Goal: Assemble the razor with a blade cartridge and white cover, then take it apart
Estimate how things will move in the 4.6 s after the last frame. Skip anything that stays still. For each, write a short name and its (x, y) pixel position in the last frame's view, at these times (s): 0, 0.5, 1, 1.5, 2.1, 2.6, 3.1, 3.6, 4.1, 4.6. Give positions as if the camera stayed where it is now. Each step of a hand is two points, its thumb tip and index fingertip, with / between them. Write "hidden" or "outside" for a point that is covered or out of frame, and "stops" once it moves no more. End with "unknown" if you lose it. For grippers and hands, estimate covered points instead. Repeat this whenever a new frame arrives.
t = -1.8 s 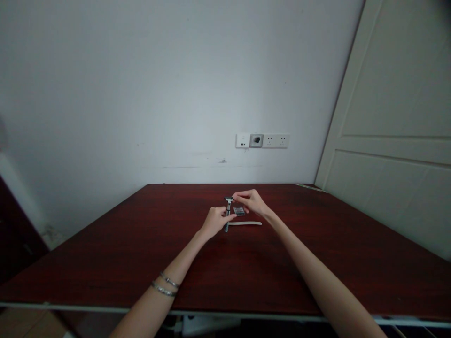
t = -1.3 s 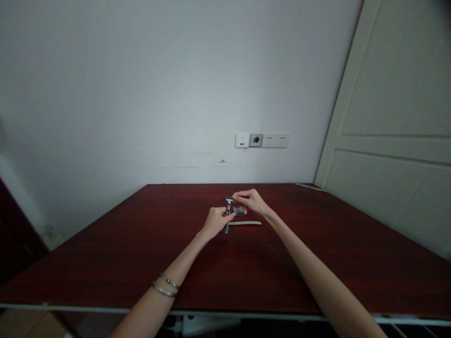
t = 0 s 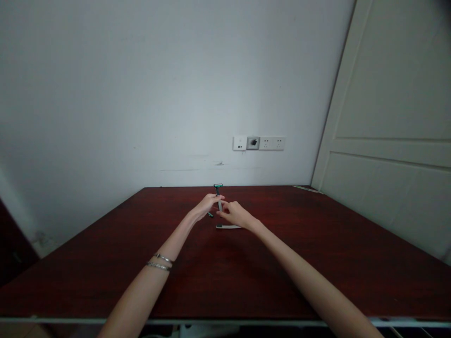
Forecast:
razor with gray handle: (219, 201) (221, 208) (221, 213) (221, 215) stops
green blade cartridge: (210, 215) (210, 215) hidden hidden (224, 205) (226, 204) (228, 202) (229, 199) stops
left hand: (224, 196)/(227, 199) (211, 210)/(210, 205) (214, 217)/(212, 211) (212, 217)/(212, 210) (225, 210)/(228, 194) (227, 209)/(229, 193) (223, 203)/(223, 201) (229, 207)/(231, 206) (230, 203)/(231, 203) (228, 203)/(229, 205)
right hand: (218, 213)/(223, 218) (223, 216)/(224, 215) (222, 221)/(225, 219) (222, 211)/(228, 217) (228, 203)/(227, 205) (228, 205)/(227, 205) (231, 201)/(229, 202) (230, 199)/(229, 200) (230, 198)/(229, 199) (233, 197)/(231, 194)

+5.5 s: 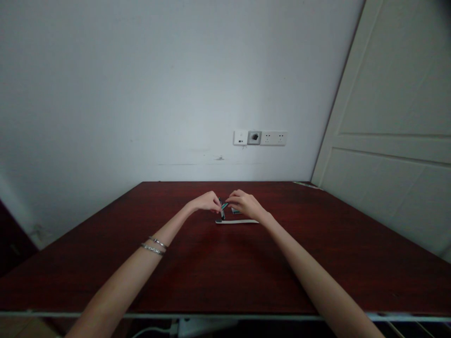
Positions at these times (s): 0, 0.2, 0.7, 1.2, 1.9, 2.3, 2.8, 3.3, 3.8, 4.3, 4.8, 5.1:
green blade cartridge: (225, 206) (225, 205) (238, 201) (237, 205) (236, 205) (238, 205) (238, 205) (237, 205) (236, 206) (236, 206) hidden hidden
left hand: (221, 211)/(222, 214) (220, 209)/(222, 212) (224, 207)/(226, 200) (235, 214)/(236, 205) (236, 214)/(237, 206) (236, 214)/(235, 206) (236, 214)/(235, 206) (236, 214)/(235, 207) (236, 213)/(236, 207) (235, 214)/(235, 206) (235, 214)/(236, 205) (225, 203)/(225, 198)
right hand: (230, 207)/(225, 202) (230, 206)/(227, 203) (244, 203)/(242, 203) (242, 207)/(241, 205) (242, 208)/(241, 207) (244, 208)/(243, 206) (243, 208)/(242, 207) (243, 208)/(241, 206) (242, 208)/(240, 208) (241, 208)/(239, 208) (243, 205)/(241, 205) (245, 209)/(242, 210)

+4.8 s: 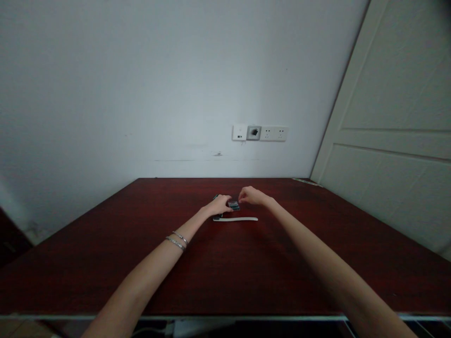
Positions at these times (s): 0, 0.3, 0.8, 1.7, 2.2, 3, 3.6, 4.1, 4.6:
razor with gray handle: hidden (219, 207) (219, 207) (219, 207) (219, 207) (220, 202) (234, 183) (243, 189) (257, 185)
white toothbrush: (236, 219) (236, 219) (234, 220) (288, 206) (292, 210) stops
left hand: (233, 211)/(234, 203) (223, 200)/(223, 195) (204, 204)/(203, 206) (219, 204)/(218, 206) (221, 206)/(217, 209) (221, 201)/(217, 204) (235, 183)/(232, 186) (247, 186)/(241, 191) (252, 192)/(247, 190)
right hand: (241, 202)/(239, 202) (243, 207)/(240, 207) (241, 221)/(241, 220) (290, 208)/(290, 209) (295, 210)/(296, 210) (250, 205)/(254, 209) (230, 195)/(235, 203) (242, 200)/(244, 208) (258, 194)/(261, 199)

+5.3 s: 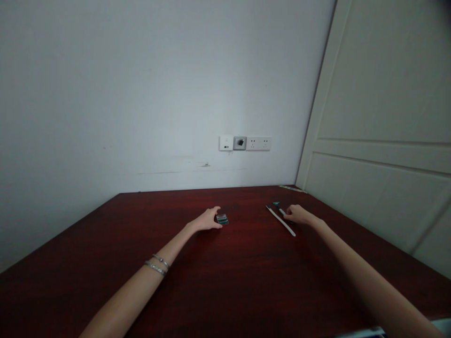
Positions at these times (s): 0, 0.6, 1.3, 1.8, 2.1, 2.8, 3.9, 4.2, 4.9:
clear cartridge case: (222, 219) (222, 219) (223, 216) (238, 220) (245, 215) (288, 213) (290, 217) stops
left hand: (222, 227)/(221, 208) (221, 225)/(222, 209) (222, 221)/(223, 206) (236, 227)/(239, 207) (237, 225)/(235, 203) (207, 212)/(205, 203) (191, 219)/(190, 212) (201, 227)/(197, 217) (203, 228)/(200, 219)
right hand: (285, 216)/(288, 221) (282, 217)/(289, 221) (279, 212)/(285, 214) (247, 233)/(240, 214) (252, 223)/(247, 212) (294, 219)/(288, 210) (234, 216)/(229, 204) (211, 233)/(210, 219) (213, 231)/(214, 222)

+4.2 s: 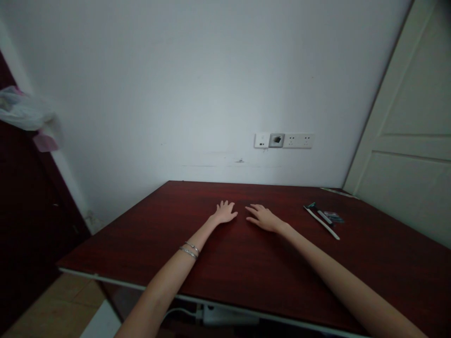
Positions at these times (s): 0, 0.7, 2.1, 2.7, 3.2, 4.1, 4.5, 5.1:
razor with gray handle: (320, 213) (320, 213) (321, 212) (320, 207) (275, 182) (235, 206) (231, 210) (230, 211)
left hand: (237, 213)/(233, 204) (239, 214)/(236, 207) (238, 214)/(236, 207) (238, 214)/(236, 208) (267, 189)/(266, 191) (237, 205)/(235, 209) (233, 210)/(230, 213) (233, 211)/(228, 214)
right hand: (247, 219)/(245, 208) (248, 218)/(248, 211) (324, 219)/(328, 218) (326, 216)/(327, 217) (281, 192)/(278, 191) (312, 200)/(307, 195) (340, 220)/(336, 207) (339, 221)/(331, 209)

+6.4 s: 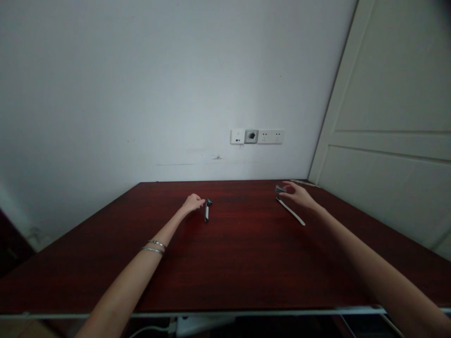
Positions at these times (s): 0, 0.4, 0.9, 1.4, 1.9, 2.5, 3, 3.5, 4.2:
clear cartridge case: (280, 190) (235, 200) (227, 209) stops
white toothbrush: (291, 211) (291, 211) (291, 211) (291, 211) (291, 211) (291, 211) (291, 210) (286, 209) (241, 211)
left hand: (205, 200)/(202, 207) (211, 205)/(205, 212) (211, 211)/(205, 213) (210, 212)/(205, 213) (211, 205)/(205, 206) (220, 212)/(221, 204) (226, 213)/(228, 203) (226, 212)/(227, 200) (202, 192)/(203, 188)
right hand: (281, 194)/(283, 183) (236, 205)/(234, 190) (228, 215)/(226, 200) (228, 217)/(225, 199) (281, 200)/(279, 196) (291, 211)/(293, 211) (290, 211)/(291, 207) (283, 208)/(287, 206) (241, 213)/(241, 207)

